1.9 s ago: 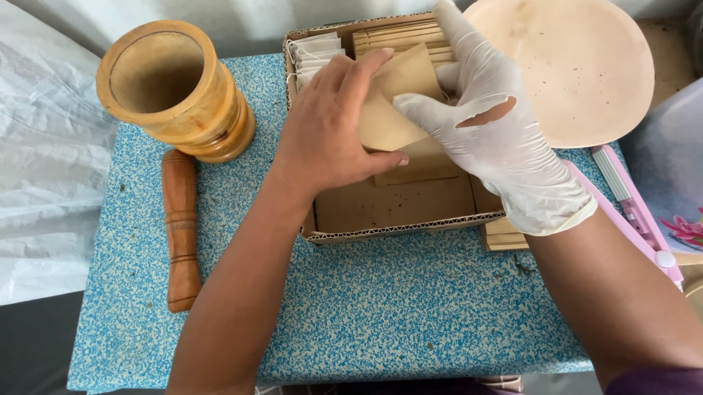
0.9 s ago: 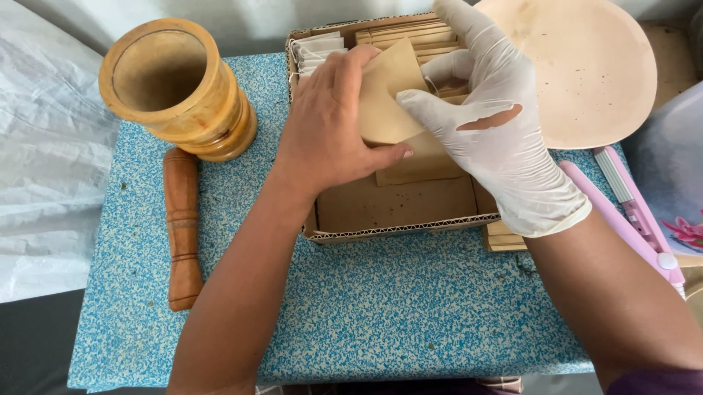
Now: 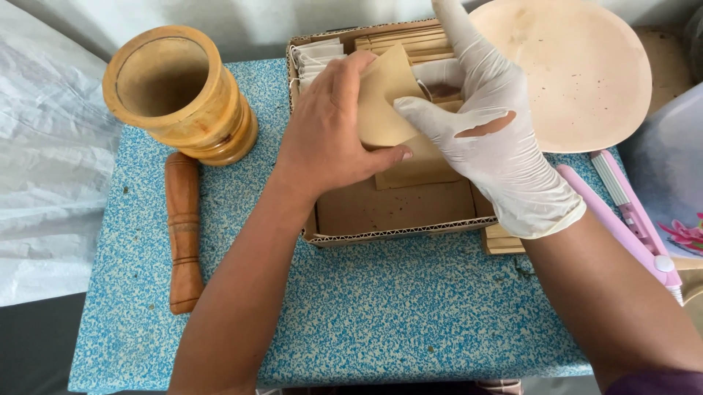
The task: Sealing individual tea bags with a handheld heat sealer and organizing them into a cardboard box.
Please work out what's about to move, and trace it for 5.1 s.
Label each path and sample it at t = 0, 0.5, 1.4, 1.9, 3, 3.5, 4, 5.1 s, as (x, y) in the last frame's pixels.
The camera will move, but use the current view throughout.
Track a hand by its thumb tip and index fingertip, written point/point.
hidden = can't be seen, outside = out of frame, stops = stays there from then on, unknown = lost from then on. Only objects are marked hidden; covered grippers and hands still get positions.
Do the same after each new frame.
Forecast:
brown paper pouch: (387, 99) (381, 89) (378, 101) (372, 107) (380, 110) (377, 102) (376, 102) (409, 135)
left hand: (411, 156)/(373, 63) (409, 144)/(361, 53) (407, 153)/(372, 64) (397, 135)/(367, 79) (397, 142)/(379, 76) (402, 132)/(369, 59) (383, 108)/(346, 57) (382, 160)/(364, 130)
right hand: (404, 101)/outside (409, 98)/outside (401, 106)/(428, 9) (403, 110)/(415, 5) (397, 109)/(395, 39) (403, 102)/(437, 1) (415, 88)/(431, 14) (437, 145)/(412, 83)

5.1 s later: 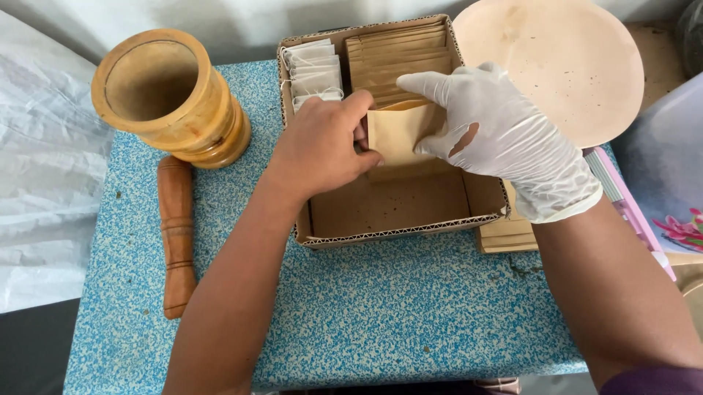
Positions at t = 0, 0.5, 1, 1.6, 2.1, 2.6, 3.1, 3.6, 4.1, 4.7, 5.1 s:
brown paper pouch: (402, 134) (399, 127) (407, 144) (400, 157) (403, 152) stops
pink handheld heat sealer: (626, 208) (626, 208) (626, 208) (626, 208) (626, 208) (626, 208) (626, 208) (633, 220) (639, 230) outside (503, 45)
left hand: (375, 159)/(356, 129) (370, 147)/(356, 114) (375, 153)/(355, 108) (379, 155)/(363, 106) (405, 140)/(381, 77) (396, 133)/(380, 71) (398, 136)/(379, 63) (495, 124)/(498, 70) (594, 229)/(646, 190) (612, 211)/(684, 157) (452, 83)/outside
right hand: (430, 143)/(404, 81) (435, 119)/(405, 70) (427, 131)/(413, 66) (411, 123)/(389, 87) (412, 115)/(391, 120) (403, 134)/(391, 91) (402, 135)/(388, 74) (534, 120)/(553, 66) (613, 257)/(656, 208) (669, 240)/outside (509, 86)/(518, 10)

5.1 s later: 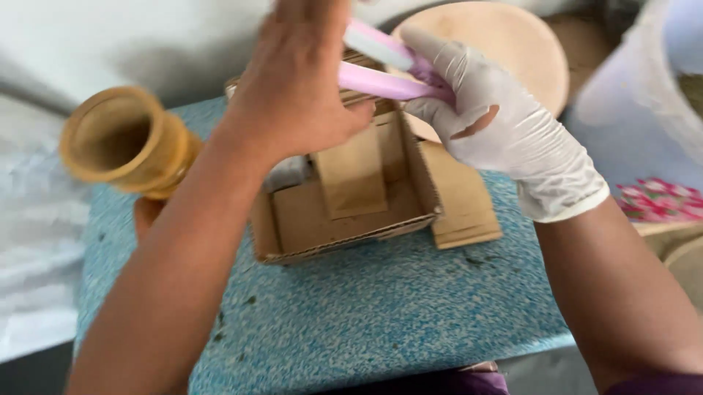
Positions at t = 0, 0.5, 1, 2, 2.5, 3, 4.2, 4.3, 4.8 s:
brown paper pouch: (350, 170) (350, 170) (350, 170) (331, 175) (321, 146) (327, 150) (337, 158) (337, 158) (328, 162)
pink handheld heat sealer: (393, 70) (330, 87) (332, 91) (341, 83) (345, 106) (343, 116) stops
left hand: (366, 103)/(351, 16) (323, 153)/(306, 120) (328, 156)/(315, 131) (308, 138)/(307, 139) (298, 121)/(282, 101) (317, 148)/(287, 101) (331, 146)/(297, 113) (332, 145)/(298, 112) (334, 142)/(301, 80)
right hand: (414, 100)/(408, 36) (341, 103)/(346, 65) (345, 111)/(348, 64) (354, 100)/(360, 54) (346, 116)/(352, 86) (344, 122)/(353, 100) (349, 115)/(350, 106) (346, 112)/(357, 120) (346, 117)/(344, 110)

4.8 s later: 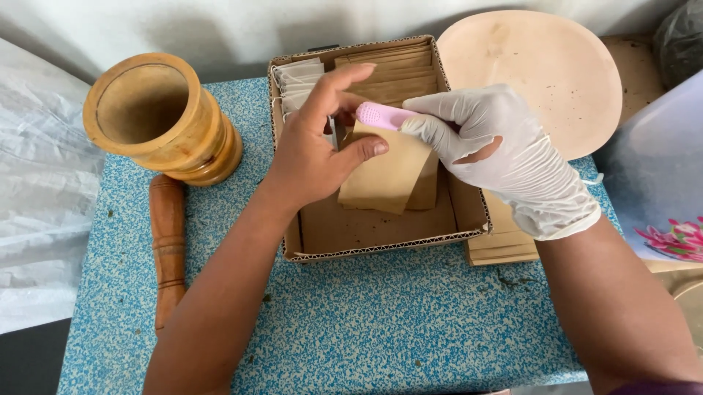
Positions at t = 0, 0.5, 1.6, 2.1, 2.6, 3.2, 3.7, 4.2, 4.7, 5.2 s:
pink handheld heat sealer: (408, 121) (404, 132) (397, 115) (396, 119) (393, 119) (393, 121) (392, 120) (393, 119) stops
left hand: (389, 145)/(367, 73) (391, 150)/(385, 104) (379, 131)/(372, 93) (378, 146)/(375, 99) (378, 133)/(373, 101) (385, 137)/(376, 107) (372, 131)/(373, 102) (377, 135)/(374, 101) (378, 136)/(375, 100) (372, 128)/(377, 95)
right hand: (408, 119)/(402, 110) (411, 124)/(383, 122) (397, 153)/(385, 89) (407, 127)/(389, 92) (394, 131)/(386, 94) (393, 131)/(386, 97) (392, 134)/(385, 95) (393, 126)/(387, 96) (395, 123)/(387, 93) (397, 120)/(390, 91)

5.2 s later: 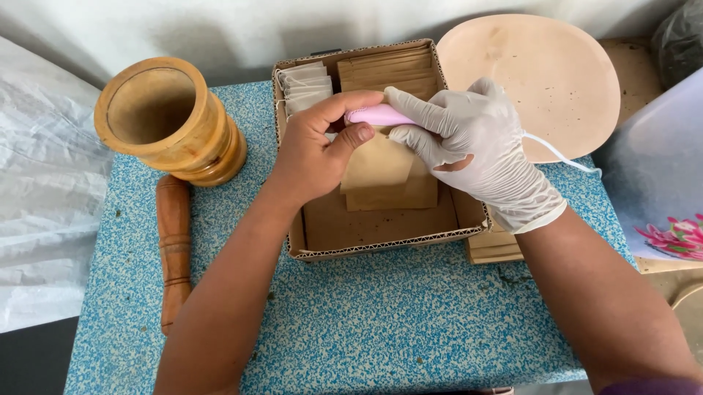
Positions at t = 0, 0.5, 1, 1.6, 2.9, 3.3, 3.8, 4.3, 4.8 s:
brown paper pouch: (379, 157) (380, 156) (375, 155) (376, 153) (375, 152) (374, 150) (379, 153) (392, 171) (398, 177)
pink handheld heat sealer: (394, 116) (391, 118) (388, 117) (388, 114) (393, 113) (391, 112) (420, 90) (433, 74) (417, 94)
left hand: (374, 129)/(379, 97) (363, 110)/(364, 132) (357, 107)/(361, 118) (358, 102)/(311, 135) (381, 129)/(368, 95) (382, 140)/(368, 92) (386, 151)/(370, 92) (398, 175)/(384, 100) (367, 116)/(348, 53)
right hand: (398, 122)/(392, 94) (390, 127)/(385, 92) (387, 128)/(382, 90) (392, 124)/(386, 89) (405, 117)/(391, 87) (404, 117)/(388, 86) (413, 131)/(426, 34) (426, 99)/(436, 34) (436, 111)/(424, 54)

